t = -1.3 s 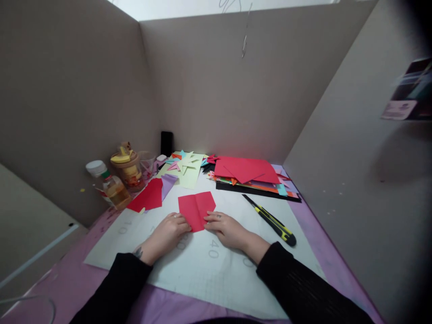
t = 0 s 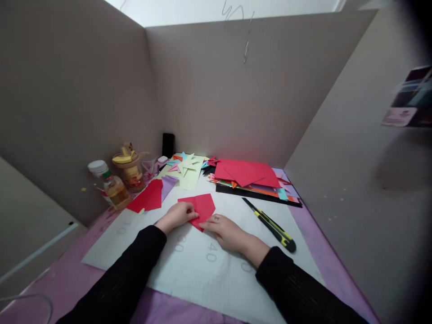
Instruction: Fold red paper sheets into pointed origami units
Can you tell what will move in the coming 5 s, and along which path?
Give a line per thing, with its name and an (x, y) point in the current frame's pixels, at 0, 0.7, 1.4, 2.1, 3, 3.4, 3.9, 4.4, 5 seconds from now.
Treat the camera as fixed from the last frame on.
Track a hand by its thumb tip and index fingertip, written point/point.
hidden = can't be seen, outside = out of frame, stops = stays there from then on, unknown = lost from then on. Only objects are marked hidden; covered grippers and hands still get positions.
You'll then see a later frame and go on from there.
left hand: (198, 215)/(192, 217) (194, 211)/(189, 217) (193, 211)/(189, 216) (192, 211)/(190, 216) (188, 212)/(183, 210) (182, 210)/(188, 208) (192, 238)/(194, 226) (193, 226)/(196, 211) (196, 228)/(199, 214)
right hand: (211, 231)/(198, 227) (209, 236)/(197, 233) (210, 233)/(199, 231) (208, 237)/(197, 237) (205, 244)/(196, 241) (207, 246)/(196, 241) (207, 245)/(195, 240) (206, 242)/(195, 239) (203, 212)/(203, 211)

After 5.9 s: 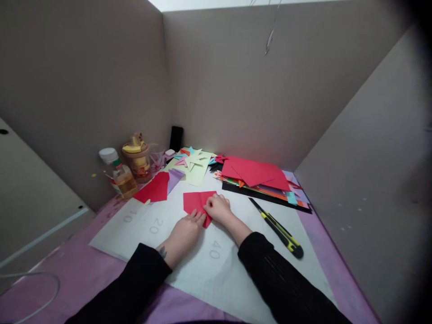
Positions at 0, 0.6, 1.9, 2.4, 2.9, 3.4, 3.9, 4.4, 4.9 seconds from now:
left hand: (196, 226)/(205, 215) (197, 225)/(205, 213) (199, 226)/(204, 219) (198, 225)/(205, 217) (197, 217)/(202, 215) (201, 208)/(198, 211) stops
right hand: (206, 206)/(208, 208) (206, 205)/(207, 209) (216, 226)/(205, 227) (225, 211)/(217, 208) (213, 228)/(202, 224) (213, 229)/(203, 225) (214, 232)/(203, 227) (212, 234)/(203, 229) (211, 237)/(200, 233)

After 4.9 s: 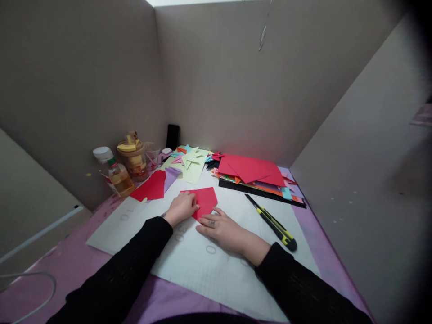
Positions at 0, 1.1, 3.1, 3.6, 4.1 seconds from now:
left hand: (198, 205)/(195, 206) (185, 207)/(177, 191) unknown
right hand: (207, 233)/(197, 229) (207, 237)/(196, 233) (212, 228)/(201, 219) (210, 225)/(201, 217) (221, 210)/(215, 201)

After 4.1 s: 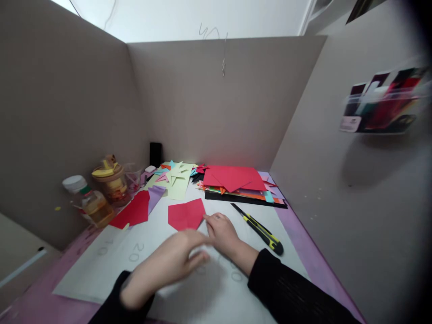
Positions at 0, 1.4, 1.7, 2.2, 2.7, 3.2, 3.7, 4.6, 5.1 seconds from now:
red paper sheet with creases and folded corners: (186, 215) (198, 222) (202, 227) (199, 233) (195, 232) (200, 229) (204, 237) (189, 293) (213, 292)
left hand: (199, 246)/(202, 240) (193, 229)/(194, 224) (191, 229)/(192, 226) (178, 215)/(181, 209) (178, 215)/(178, 212) (187, 220)/(190, 218) (196, 222)/(190, 217) (203, 245)/(202, 252) (209, 233)/(204, 242)
right hand: (209, 226)/(202, 218) (206, 220)/(204, 212) (208, 228)/(203, 224) (205, 232)/(198, 229) (202, 230)/(200, 211) (204, 223)/(199, 227) (205, 222)/(203, 226) (212, 235)/(212, 237) (208, 229)/(215, 239)

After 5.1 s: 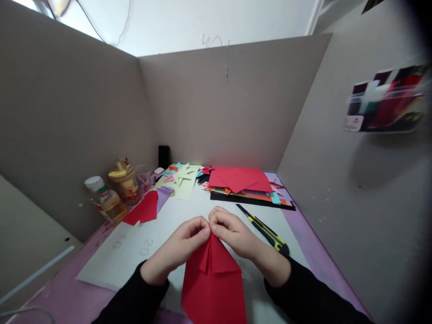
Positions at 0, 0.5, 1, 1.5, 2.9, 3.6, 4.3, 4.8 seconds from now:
red paper sheet with creases and folded corners: (213, 282) (214, 281) (213, 275) (215, 275) (205, 258) (209, 229) (206, 232) (209, 235)
left hand: (211, 228)/(206, 237) (206, 226)/(205, 237) (205, 227)/(206, 237) (205, 225)/(205, 236) (206, 225)/(206, 234) (200, 226)/(205, 223) (198, 227)/(200, 231) (201, 232)/(201, 237)
right hand: (210, 225)/(217, 234) (212, 223)/(214, 231) (212, 228)/(214, 236) (213, 228)/(215, 235) (210, 223)/(211, 226) (225, 208)/(223, 206) (224, 212)/(223, 214) (229, 207)/(232, 215)

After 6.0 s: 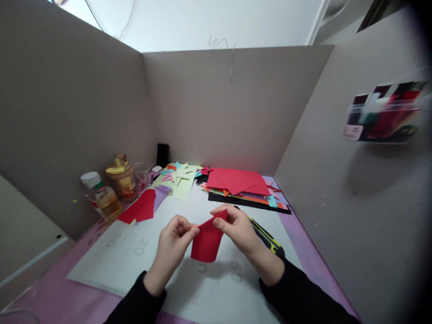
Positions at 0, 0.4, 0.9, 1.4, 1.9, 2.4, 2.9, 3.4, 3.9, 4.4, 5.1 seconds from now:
red paper sheet with creases and folded corners: (209, 238) (210, 239) (209, 257) (205, 245) (188, 234) (192, 222) (199, 218) (197, 206) (198, 211) (192, 210) (192, 220)
left hand: (197, 227)/(188, 231) (201, 230)/(195, 230) (207, 236)/(207, 246) (201, 227)/(201, 233) (180, 207)/(178, 214) (175, 207)/(176, 210) (181, 220)/(179, 209) (183, 216)/(182, 222) (191, 223)/(187, 220) (186, 226)/(183, 217) (185, 249)/(191, 238)
right hand: (214, 219)/(212, 215) (212, 218)/(215, 225) (218, 213)/(225, 220) (207, 223)/(214, 231) (203, 236)/(207, 241) (203, 225)/(208, 223) (211, 214)/(213, 210) (216, 207)/(210, 204) (208, 216)/(214, 205) (209, 225)/(200, 214) (201, 234)/(194, 232)

